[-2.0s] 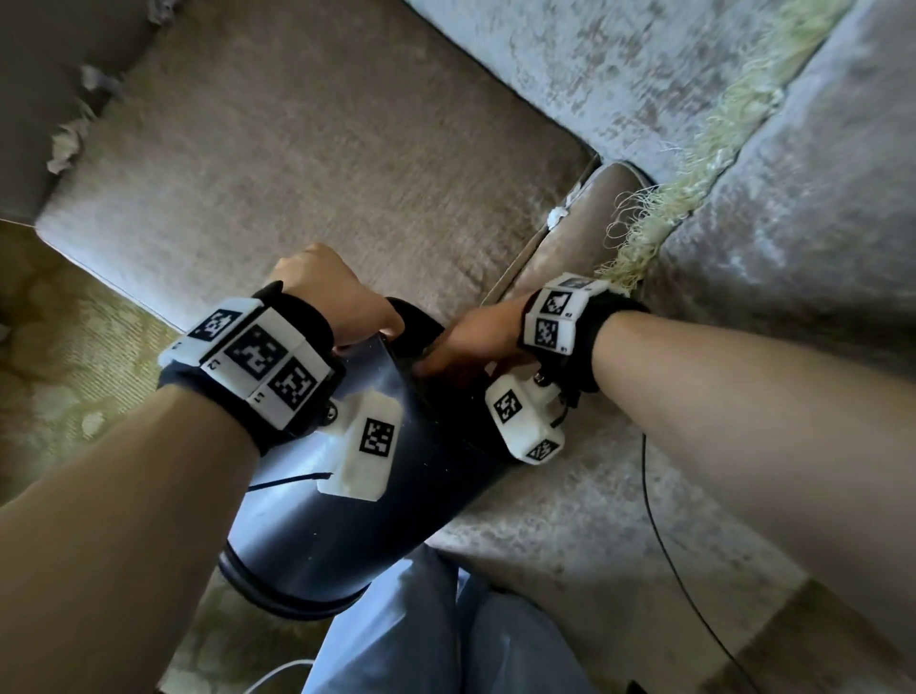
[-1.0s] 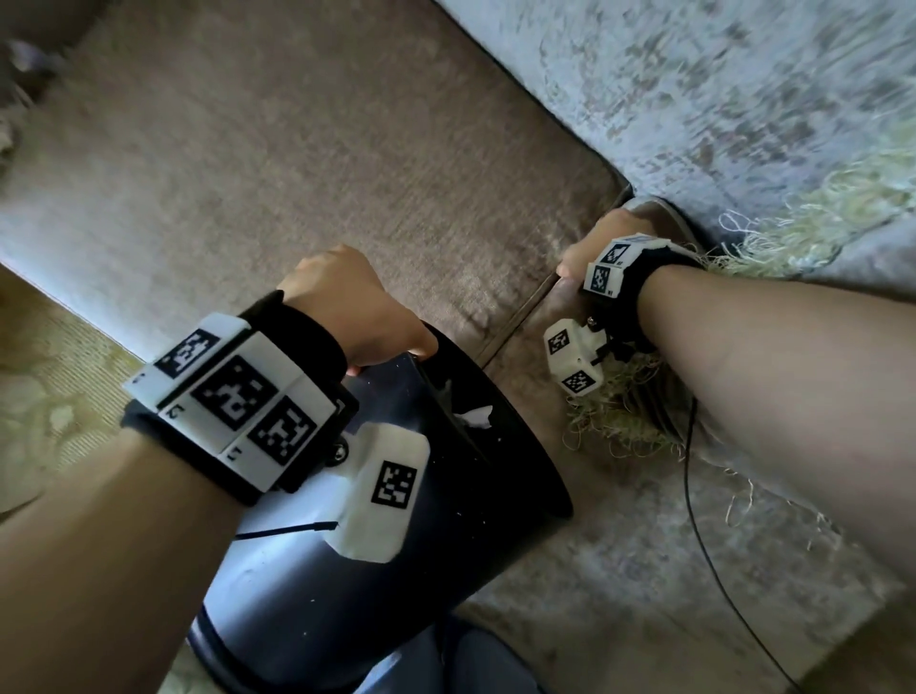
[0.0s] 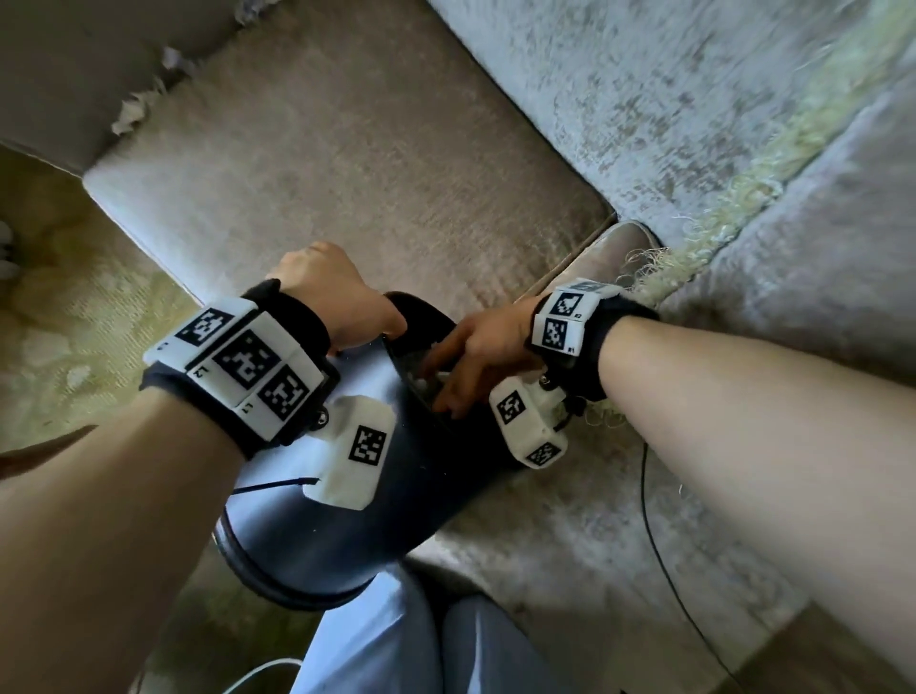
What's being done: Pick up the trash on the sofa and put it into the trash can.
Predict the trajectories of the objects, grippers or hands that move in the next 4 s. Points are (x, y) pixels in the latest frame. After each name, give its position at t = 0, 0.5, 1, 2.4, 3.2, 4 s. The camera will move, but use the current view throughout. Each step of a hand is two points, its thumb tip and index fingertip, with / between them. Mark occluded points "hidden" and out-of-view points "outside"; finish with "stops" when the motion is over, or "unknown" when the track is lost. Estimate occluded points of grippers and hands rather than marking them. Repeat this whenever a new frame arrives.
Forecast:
black trash can: (365, 458) (239, 512) outside outside outside outside
large crumpled white tissue: (135, 110) (135, 110) (135, 110) (138, 102) (51, 116) hidden
left hand: (404, 324)/(373, 330) (91, 474)/(120, 457) outside outside outside outside
right hand: (458, 402)/(428, 387) (250, 404)/(267, 402) outside (115, 122)/(176, 95) (49, 109)/(82, 121) (147, 63)/(177, 73)

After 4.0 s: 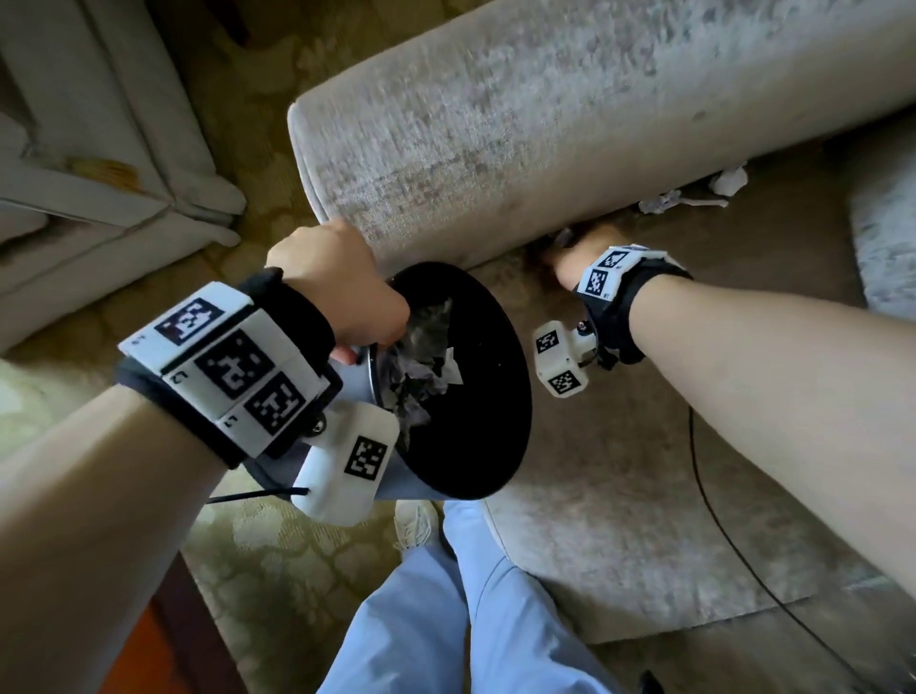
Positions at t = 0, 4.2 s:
black trash can: (422, 386) (491, 389)
left hand: (381, 316)/(381, 295) (487, 264)/(477, 260)
right hand: (542, 248)/(556, 254) (653, 216)/(652, 240)

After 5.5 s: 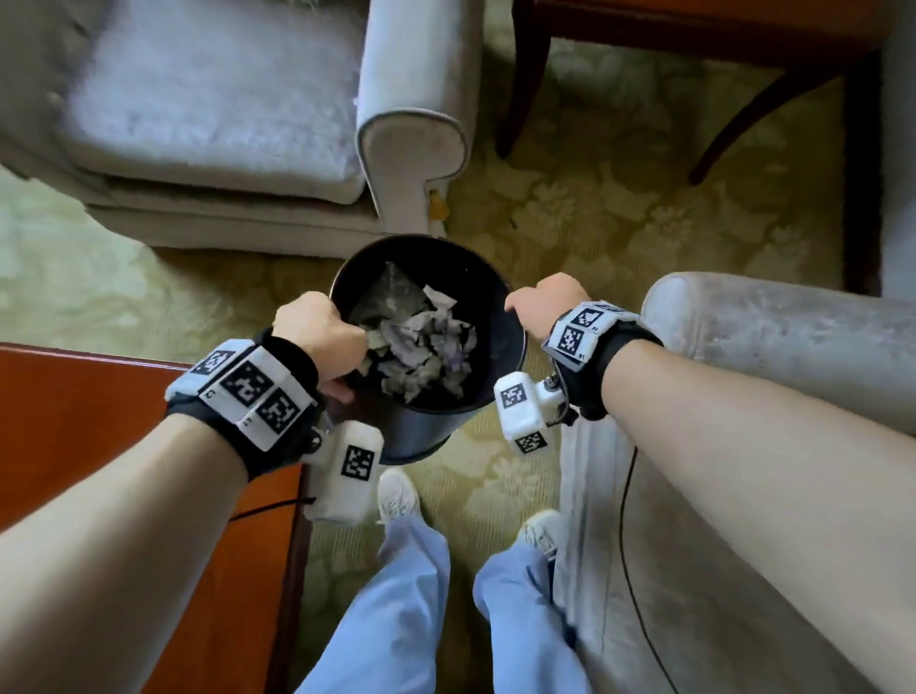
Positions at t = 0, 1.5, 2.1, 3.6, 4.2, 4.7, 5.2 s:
black trash can: (422, 341) (245, 91) (233, 88) (245, 86) (246, 92) (248, 97) (240, 94)
purple paper wad: hidden (338, 39) hidden (357, 89) hidden hidden (283, 68)
right hand: (511, 301)/(523, 307) (299, 85)/(301, 81) (326, 62)/(364, 94) (338, 54)/(352, 84) (352, 76)/(366, 118) (361, 75)/(370, 109) (278, 36)/(292, 80)

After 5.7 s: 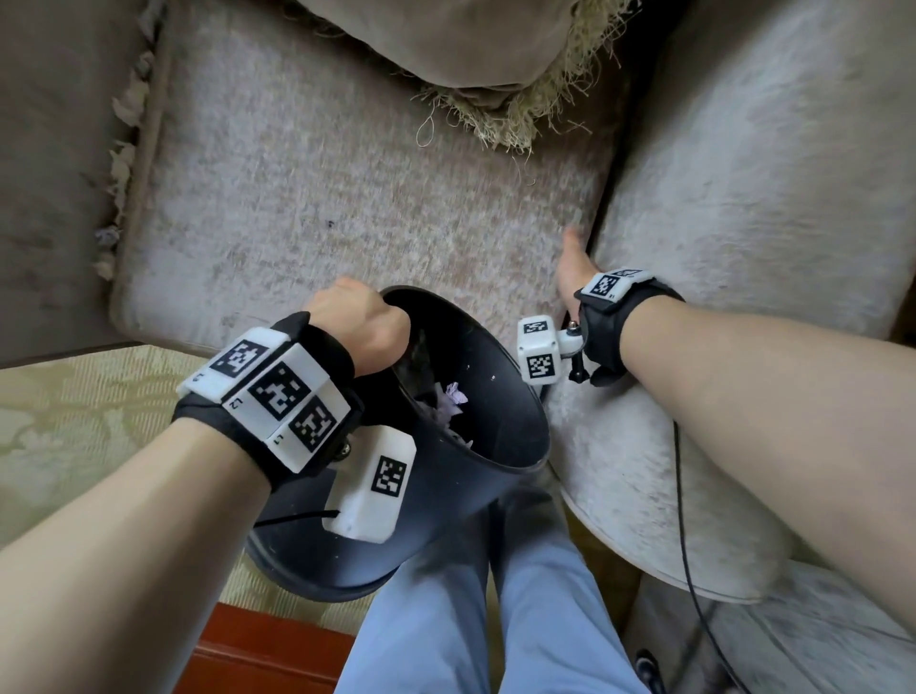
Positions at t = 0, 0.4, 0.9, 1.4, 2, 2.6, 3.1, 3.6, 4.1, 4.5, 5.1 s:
black trash can: (415, 441) (420, 434) (412, 446) (405, 475) (223, 481) (66, 422) (86, 371) (71, 374) (71, 376) (48, 388) (45, 374)
green and white wrapper: (558, 293) (530, 297) (491, 303) hidden hidden hidden hidden hidden hidden hidden hidden
small white tissue wad: (105, 266) (105, 266) (105, 266) (105, 266) (105, 266) (105, 266) (105, 266) (84, 270) (61, 275) hidden hidden
left hand: (371, 329)/(363, 336) (377, 319)/(373, 332) (364, 324)/(363, 347) (300, 451)/(285, 429) (105, 552)/(80, 520) outside outside outside outside outside outside/(10, 387)
right hand: (562, 218)/(573, 266) (573, 227)/(559, 252) (505, 244)/(484, 296) (427, 347)/(437, 383) (185, 324)/(212, 351) (12, 305)/(35, 321) (60, 275)/(119, 255) (107, 276)/(109, 263) (52, 285)/(75, 276) (48, 309)/(81, 297) (126, 230)/(126, 224)

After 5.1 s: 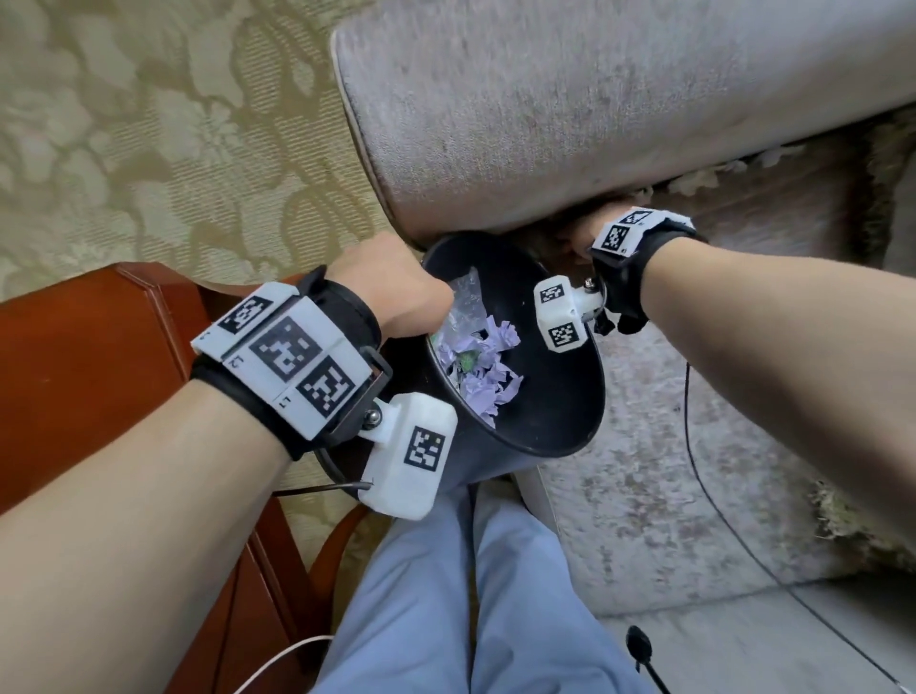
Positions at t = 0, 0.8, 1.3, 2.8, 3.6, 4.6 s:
black trash can: (484, 361) (499, 372) (513, 358) (558, 339) (572, 345) (569, 340)
long twisted white tissue: (640, 195) (640, 195) hidden (568, 340) (580, 335) (574, 345)
left hand: (435, 311)/(429, 304) (477, 303)/(461, 301) (485, 263)/(464, 271) (561, 213)/(545, 219) (585, 213)/(568, 208) (571, 214)/(561, 213)
right hand: (570, 238)/(561, 215) (599, 249)/(637, 237) (576, 217)/(588, 175) (667, 202)/(677, 182) (661, 219)/(667, 229) (675, 205)/(671, 216)

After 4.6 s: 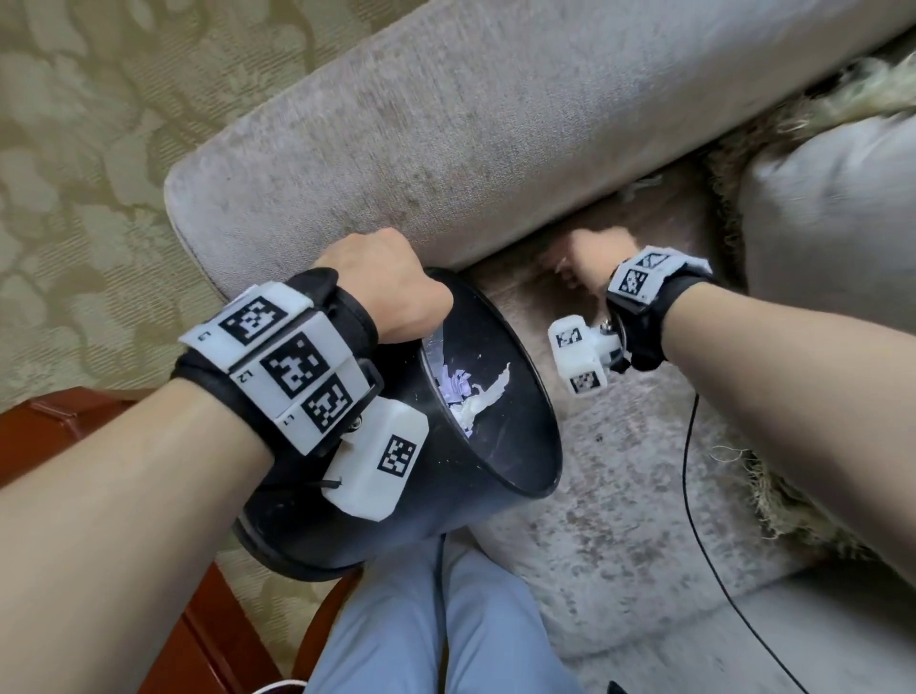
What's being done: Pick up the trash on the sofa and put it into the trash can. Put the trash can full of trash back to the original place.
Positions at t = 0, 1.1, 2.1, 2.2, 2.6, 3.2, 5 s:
black trash can: (429, 422) (430, 419) (392, 456) (385, 466) (310, 488) outside hidden
long twisted white tissue: (482, 399) (486, 396) (470, 408) (467, 411) hidden hidden hidden
left hand: (409, 304)/(397, 307) (420, 293)/(403, 298) (365, 359)/(363, 352) (329, 385)/(345, 370) (155, 524)/(222, 406) outside unknown
right hand: (542, 255)/(545, 263) (620, 223)/(619, 212) (432, 364)/(437, 352) (453, 339)/(463, 325) (393, 407)/(394, 410) outside/(26, 403) unknown

